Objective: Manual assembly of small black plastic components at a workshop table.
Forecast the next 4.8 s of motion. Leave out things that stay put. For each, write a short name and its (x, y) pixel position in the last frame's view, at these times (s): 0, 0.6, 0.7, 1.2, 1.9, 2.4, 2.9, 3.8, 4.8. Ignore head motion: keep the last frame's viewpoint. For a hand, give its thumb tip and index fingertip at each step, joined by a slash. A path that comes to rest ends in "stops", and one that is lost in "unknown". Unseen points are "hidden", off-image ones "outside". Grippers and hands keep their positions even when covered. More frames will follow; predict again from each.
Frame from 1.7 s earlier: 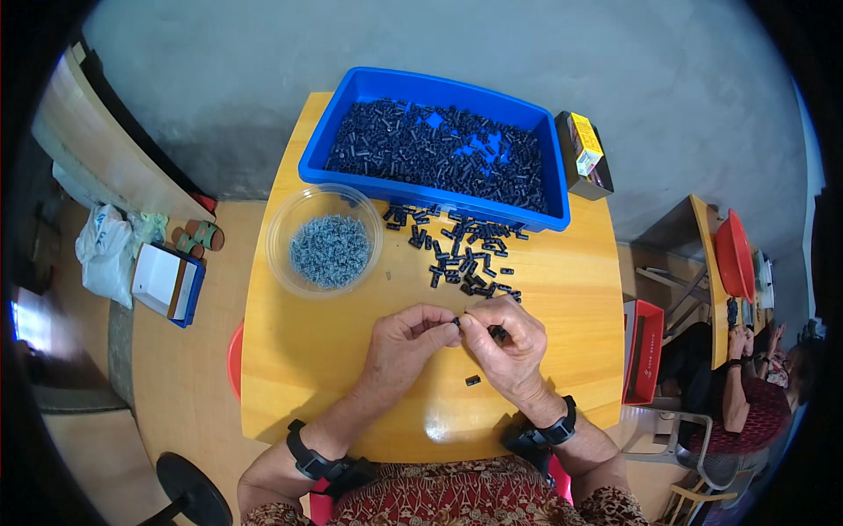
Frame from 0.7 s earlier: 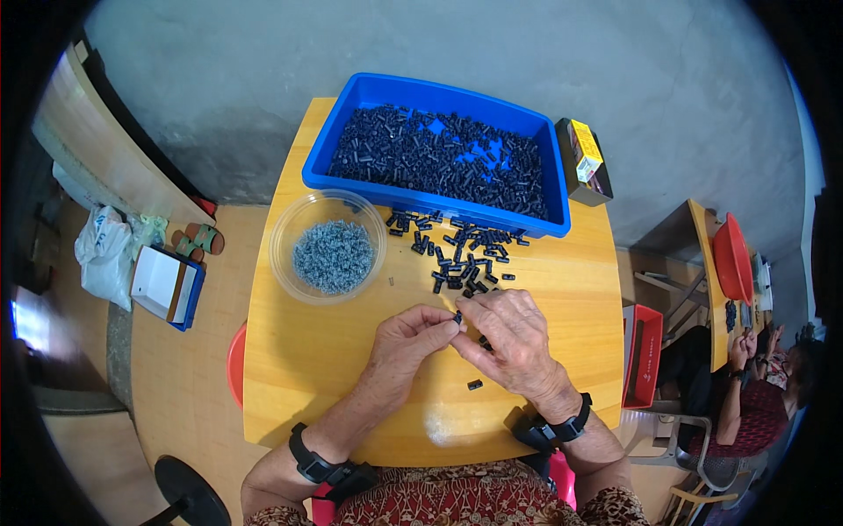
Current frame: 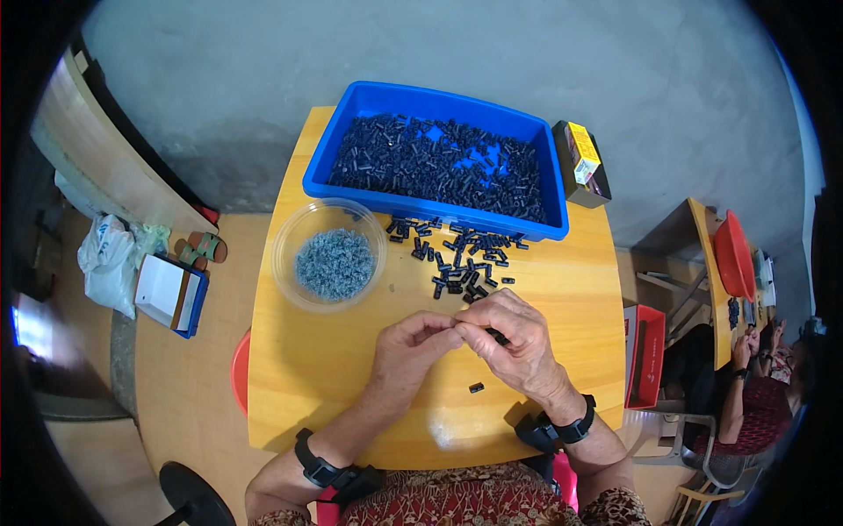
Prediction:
left hand: (455, 334)/(459, 325) (455, 333)/(459, 325) (454, 333)/(460, 329) (457, 338)/(465, 334) (456, 336)/(464, 332) (458, 342)/(466, 341) (453, 340)/(462, 338) (453, 333)/(463, 333) (443, 330)/(453, 324)
right hand: (463, 337)/(464, 326) (462, 338)/(472, 321) (464, 338)/(474, 325) (465, 342)/(484, 337) (462, 344)/(486, 338) (461, 350)/(484, 342) (456, 350)/(475, 340) (459, 343)/(482, 335) (624, 439)/(583, 423)

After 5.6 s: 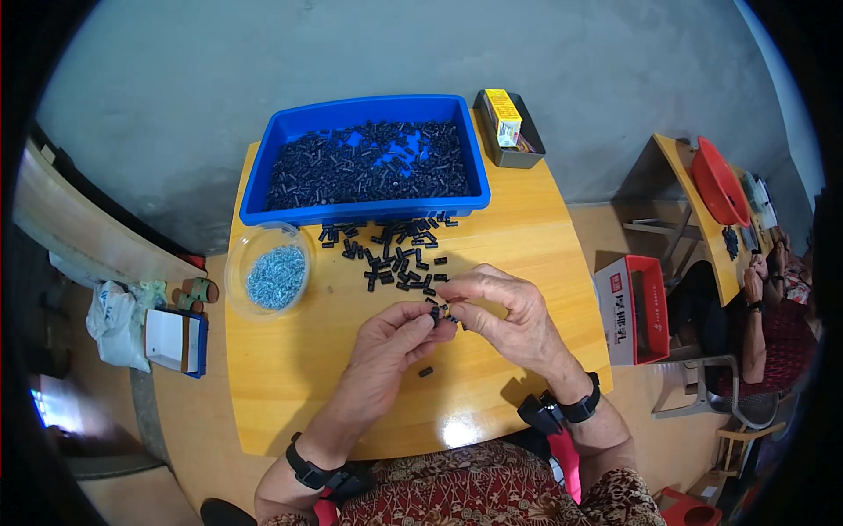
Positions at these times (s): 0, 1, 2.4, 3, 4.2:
small black plastic housing: (435, 314) (457, 304) hidden hidden hidden
left hand: (427, 317)/(438, 310) (444, 307)/(458, 305) (212, 422)/(208, 414) (395, 377)/(392, 358) (422, 355)/(434, 351)
right hand: (456, 313)/(445, 290) (465, 321)/(470, 295) (474, 319)/(469, 312) (489, 328)/(486, 319) (442, 369)/(439, 346)

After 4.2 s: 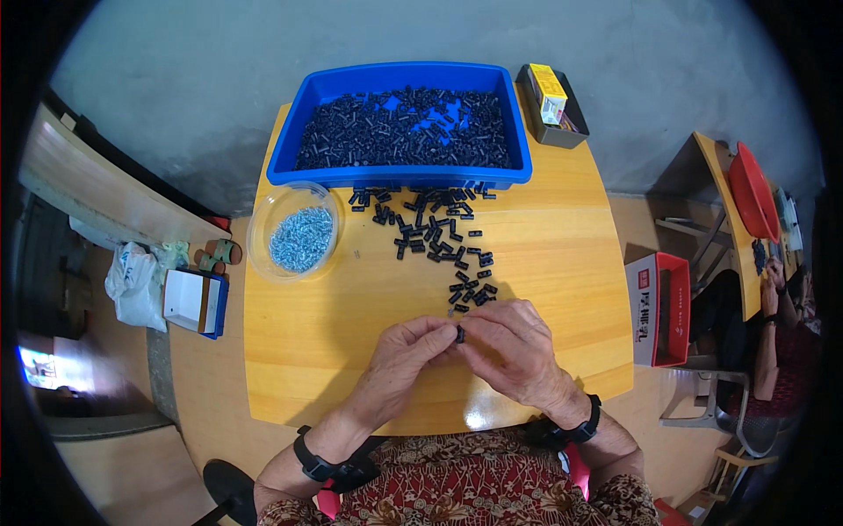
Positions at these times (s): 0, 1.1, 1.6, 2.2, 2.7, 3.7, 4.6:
small black plastic housing: (460, 334) (390, 315) (384, 314) (387, 311) (389, 310) (394, 313) (398, 315)
tiny metal spring: hidden hidden (363, 255) (369, 281) (375, 307) (391, 310) (400, 312)
left hand: (448, 330)/(460, 327) (382, 321)/(383, 314) (378, 324)/(378, 315) (380, 320)/(383, 314) (381, 321)/(384, 312) stops
right hand: (467, 347)/(467, 323) (470, 322)/(466, 314) (378, 261)/(375, 252) (393, 266)/(386, 259) (388, 309)/(378, 296) (399, 311)/(394, 308) (408, 317)/(405, 314)

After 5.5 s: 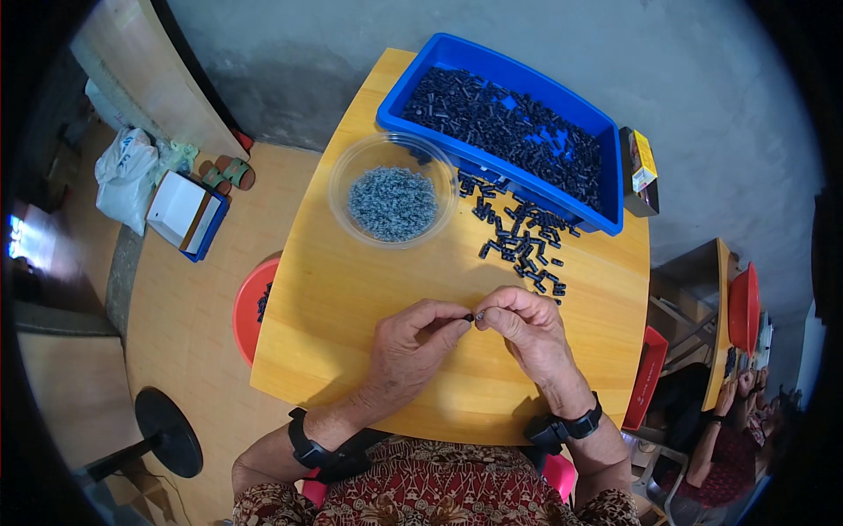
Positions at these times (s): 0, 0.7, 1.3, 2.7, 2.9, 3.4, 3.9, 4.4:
small black plastic housing: (469, 317) (466, 320) (464, 312) hidden (487, 312) (499, 298) (511, 291) (479, 279)
left hand: (462, 326)/(464, 315) (461, 326)/(459, 317) (459, 315)/(467, 309) (493, 335)/(497, 337) (486, 321)/(487, 321) (496, 307)/(498, 304) (509, 298)/(511, 294) (479, 289)/(479, 281)
right hand: (488, 314)/(478, 313) (485, 323)/(484, 316) (471, 327)/(480, 308) (499, 342)/(511, 332) (538, 316)/(547, 306) (548, 283)/(553, 275) (550, 294)/(557, 289) (546, 276)/(549, 269)

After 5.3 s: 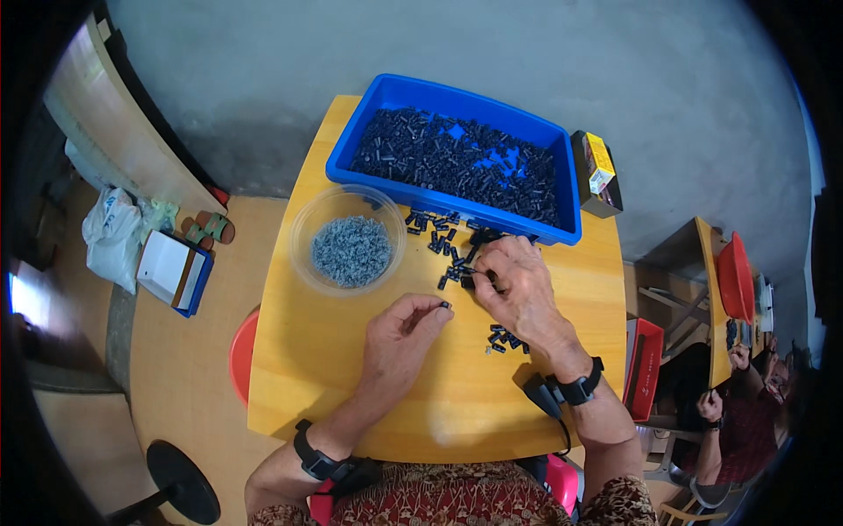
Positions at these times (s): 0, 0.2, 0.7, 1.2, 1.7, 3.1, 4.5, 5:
small black plastic housing: (445, 305) (445, 301) (445, 305) (448, 308) (457, 313) (463, 321) (464, 318) (469, 323)
small black plastic insert: (470, 270) (454, 310) (455, 317) (465, 312) (467, 314) hidden hidden hidden
left hand: (442, 314)/(443, 309) (441, 311)/(442, 303) (445, 316)/(445, 302) (446, 317)/(448, 304) (453, 323)/(457, 308) (457, 330)/(461, 320) (462, 326)/(475, 326) (468, 334)/(475, 328)
right hand: (483, 276)/(484, 270) (471, 313)/(473, 308) (459, 327)/(464, 318) (474, 318)/(476, 310) (479, 319)/(480, 314) (482, 326)/(485, 317) (471, 335)/(474, 311) (476, 328)/(478, 321)

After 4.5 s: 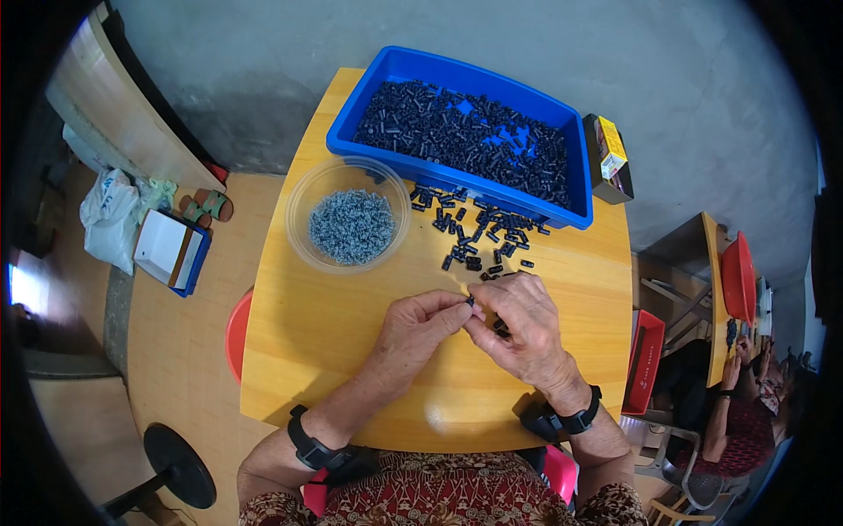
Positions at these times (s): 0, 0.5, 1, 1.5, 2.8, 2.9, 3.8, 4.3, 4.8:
small black plastic housing: (469, 301) (475, 306) (474, 301) (476, 308) (436, 295) (379, 298) hidden hidden hidden
left hand: (467, 309)/(480, 309) (472, 318)/(480, 312) (465, 310)/(476, 310) (469, 314)/(478, 316) (428, 309)/(439, 298) (374, 313)/(384, 299) (232, 328)/(234, 318) (438, 277)/(438, 262) (440, 270)/(434, 261)
right hand: (476, 319)/(480, 294) (482, 312)/(485, 305) (475, 324)/(485, 291) (478, 325)/(487, 300) (486, 317)/(490, 291) (501, 313)/(502, 290) (513, 298)/(514, 288) (540, 282)/(540, 274) (539, 286)/(542, 272)

